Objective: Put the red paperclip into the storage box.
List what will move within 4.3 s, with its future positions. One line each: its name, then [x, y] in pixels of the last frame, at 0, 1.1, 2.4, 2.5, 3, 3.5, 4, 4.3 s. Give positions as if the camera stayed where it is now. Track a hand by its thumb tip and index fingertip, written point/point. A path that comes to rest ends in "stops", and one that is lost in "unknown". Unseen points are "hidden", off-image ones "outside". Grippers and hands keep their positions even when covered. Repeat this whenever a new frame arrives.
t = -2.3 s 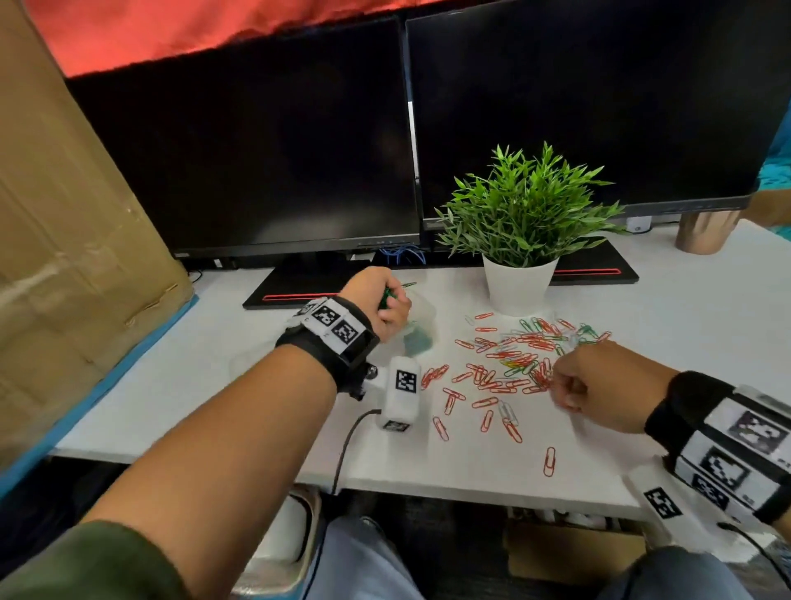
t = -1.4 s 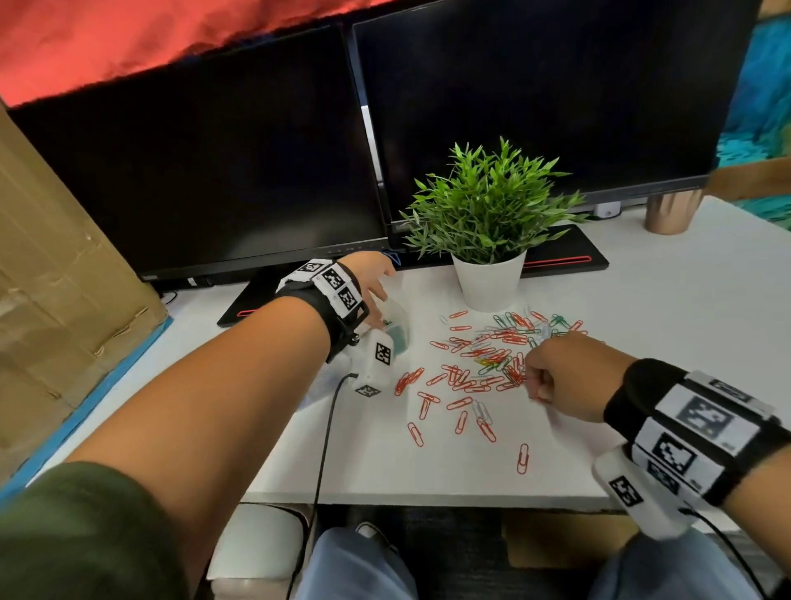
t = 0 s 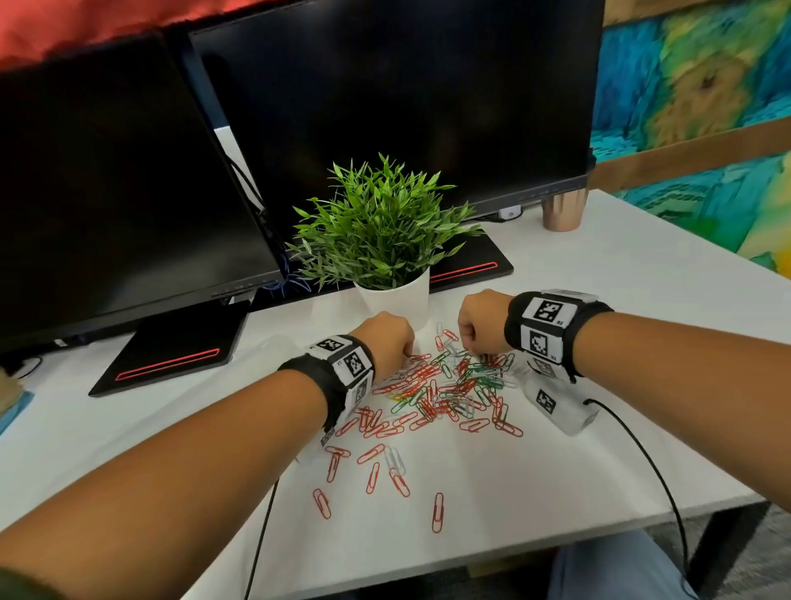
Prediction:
bunch of green paperclips: hidden [368, 370] [396, 398] [404, 409] [409, 422] [417, 426] [424, 422] [412, 427]
left hand: [406, 358]/[405, 354] [363, 366]/[381, 363] [398, 378]/[401, 384] [405, 387]/[419, 380] [408, 392]/[406, 397] [409, 396]/[435, 390] [416, 390]/[437, 383] [416, 401]/[418, 397]
right hand: [474, 340]/[477, 350] [474, 337]/[460, 336] [450, 358]/[458, 356] [435, 359]/[449, 361] [483, 399]/[481, 394] [479, 379]/[470, 380] [438, 382]/[433, 383] [501, 391]/[487, 381]

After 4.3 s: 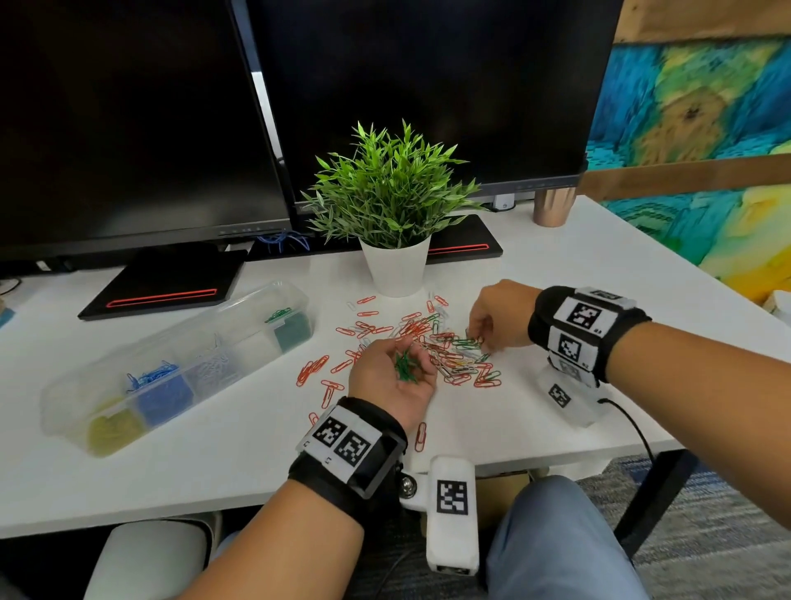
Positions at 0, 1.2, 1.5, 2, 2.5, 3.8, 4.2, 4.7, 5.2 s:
bunch of green paperclips: [405, 366] [405, 365] [409, 367] [388, 362] [387, 365] [376, 365] [365, 364] [358, 370] [356, 373]
left hand: [411, 345]/[414, 340] [405, 342]/[413, 337] [402, 338]/[425, 337] [394, 344]/[395, 339] [391, 345]/[394, 340] [376, 341]/[383, 334] [365, 342]/[372, 330] [360, 351]/[365, 339] [353, 347]/[369, 338]
right hand: [483, 348]/[472, 339] [459, 346]/[466, 337] [445, 327]/[446, 326] [436, 336]/[449, 328] [452, 338]/[444, 336] [424, 324]/[445, 323] [425, 314]/[439, 316] [431, 325]/[436, 320] [419, 324]/[435, 321]

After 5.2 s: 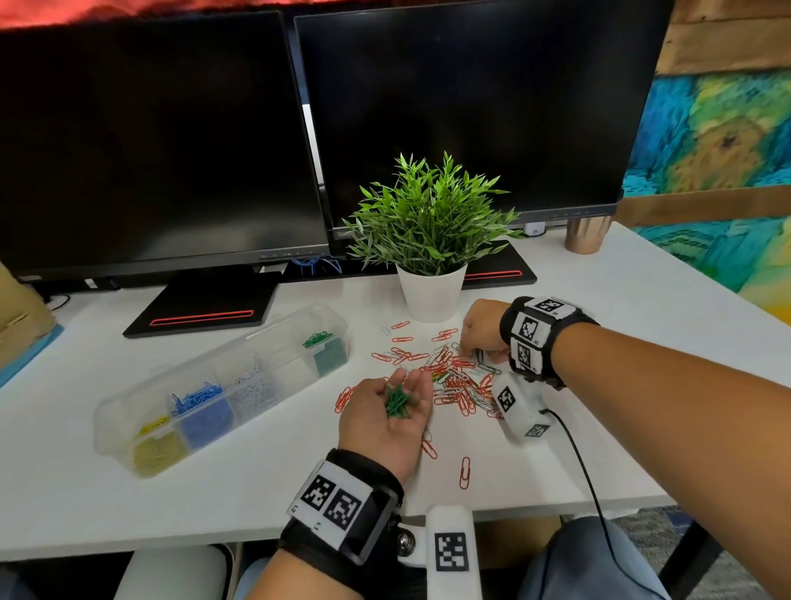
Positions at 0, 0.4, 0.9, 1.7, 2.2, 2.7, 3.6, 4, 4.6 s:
bunch of green paperclips: [397, 402] [392, 398] [370, 404] [380, 399] [372, 406] [370, 405] [316, 300] [341, 328] [341, 328]
left hand: [394, 376]/[410, 367] [382, 374]/[395, 365] [360, 380]/[374, 370] [366, 375]/[379, 366] [358, 383]/[368, 373] [352, 384]/[367, 375] [285, 258]/[302, 257] [285, 280]/[301, 278] [100, 368]/[113, 368]
right hand: [457, 353]/[472, 349] [417, 359]/[422, 364] [430, 366]/[431, 376] [400, 360]/[392, 353] [428, 347]/[428, 361] [424, 375]/[436, 375] [409, 316]/[409, 339] [383, 310]/[358, 325] [165, 391]/[139, 396]

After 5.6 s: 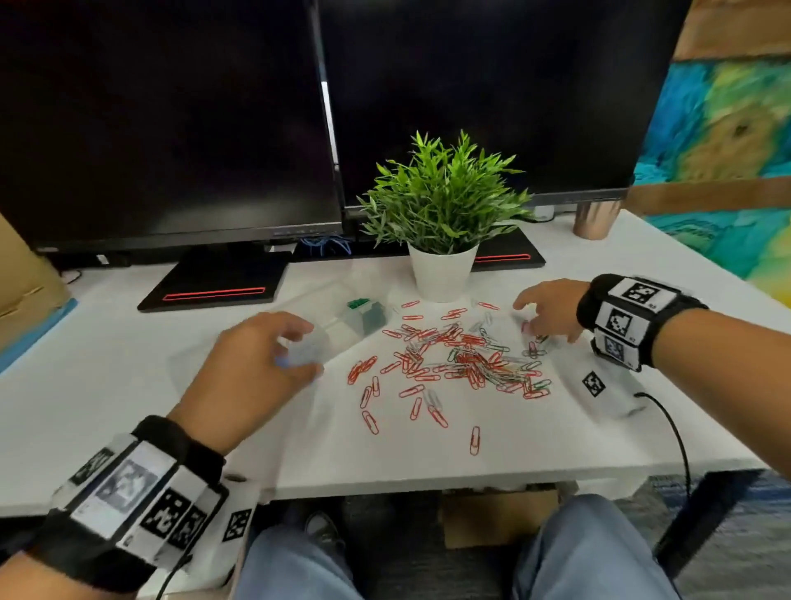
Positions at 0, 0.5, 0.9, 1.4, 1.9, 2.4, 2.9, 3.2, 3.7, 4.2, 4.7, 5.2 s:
bunch of white paperclips: hidden hidden hidden hidden hidden hidden hidden hidden [461, 310] [438, 331] [438, 336] [429, 335]
left hand: [323, 364]/[315, 327] [487, 433]/[453, 390] [473, 359]/[471, 351] [474, 313]/[469, 316] [480, 323]/[471, 322] [488, 328]/[473, 315] [493, 347]/[478, 323] [489, 342]/[479, 330] [461, 295]/[474, 296] [442, 311]/[453, 310] [443, 305]/[458, 315] [431, 303]/[446, 314]
right hand: [527, 328]/[516, 307] [529, 348]/[514, 341] [517, 355]/[517, 354] [519, 340]/[526, 343] [521, 339]/[528, 339] [519, 340]/[524, 339] [518, 338]/[525, 337] [517, 337]/[524, 336] [506, 334]/[512, 341] [491, 315]/[515, 309] [472, 314]/[481, 317] [481, 315]/[497, 299]

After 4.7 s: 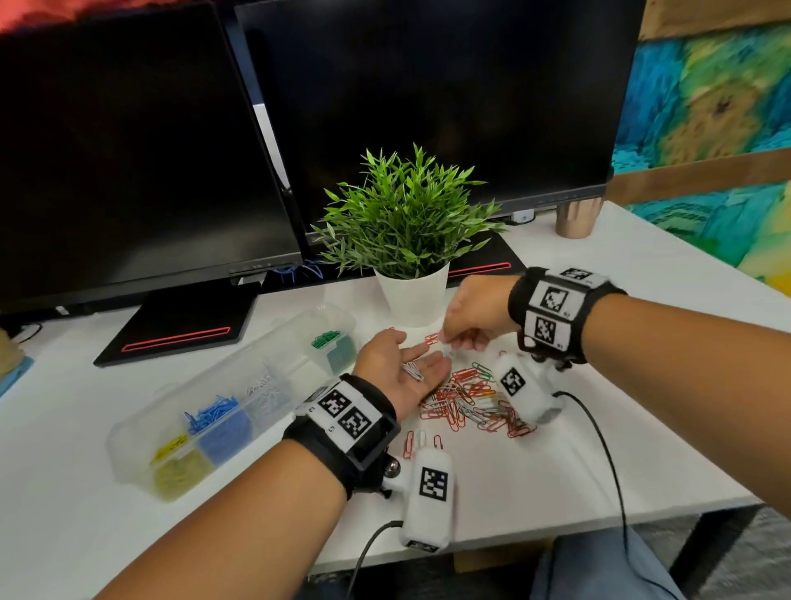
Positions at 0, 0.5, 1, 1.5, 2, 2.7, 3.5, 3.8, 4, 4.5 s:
bunch of white paperclips: [412, 370] [402, 370] [392, 369] [393, 382] [361, 405] [348, 405] [340, 394] [330, 399] [328, 401] [338, 399]
left hand: [413, 336]/[432, 344] [401, 335]/[420, 344] [390, 336]/[407, 340] [390, 348]/[413, 354] [356, 367]/[379, 369] [335, 375]/[358, 372] [331, 370]/[352, 365] [321, 372]/[344, 369] [316, 372]/[339, 370] [341, 378]/[345, 368]
right hand: [446, 343]/[456, 346] [458, 340]/[472, 324] [454, 325]/[449, 324] [436, 334]/[433, 341] [436, 387]/[442, 381] [375, 335]/[368, 331] [355, 354]/[360, 358] [371, 369]/[378, 359] [374, 358]/[381, 363] [366, 358]/[367, 364]

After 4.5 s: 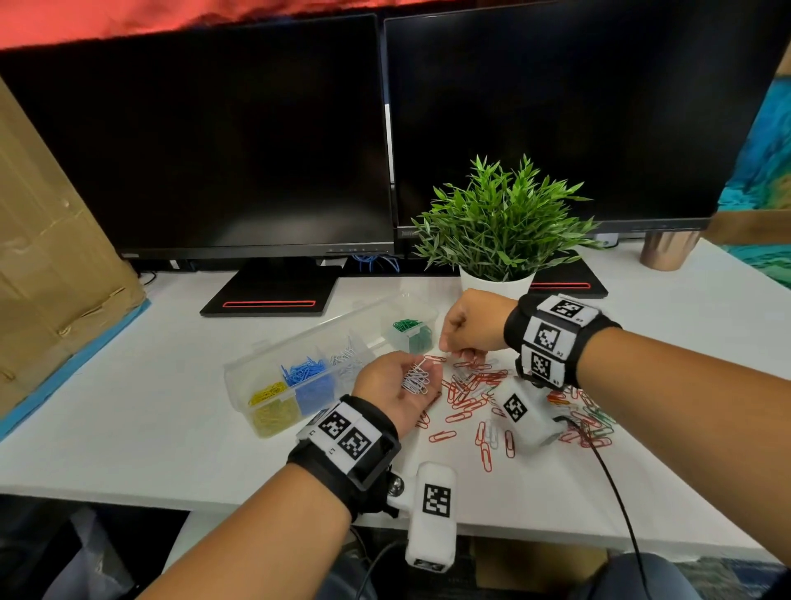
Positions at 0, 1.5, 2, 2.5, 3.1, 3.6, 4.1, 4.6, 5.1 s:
bunch of white paperclips: [417, 380] [418, 381] [416, 391] [416, 394] [330, 308] hidden hidden hidden hidden
left hand: [424, 360]/[425, 354] [409, 356]/[441, 354] [406, 367]/[429, 361] [418, 376]/[425, 363] [320, 279]/[340, 273] [312, 287]/[345, 288] [447, 366]/[463, 370] [414, 370]/[440, 370] [415, 357]/[444, 362]
right hand: [447, 347]/[448, 353] [426, 389]/[448, 388] [465, 382]/[452, 375] [506, 378]/[491, 385] [487, 430]/[473, 420] [488, 426]/[484, 423] [477, 375]/[482, 381] [462, 381]/[471, 376] [462, 347]/[466, 349]

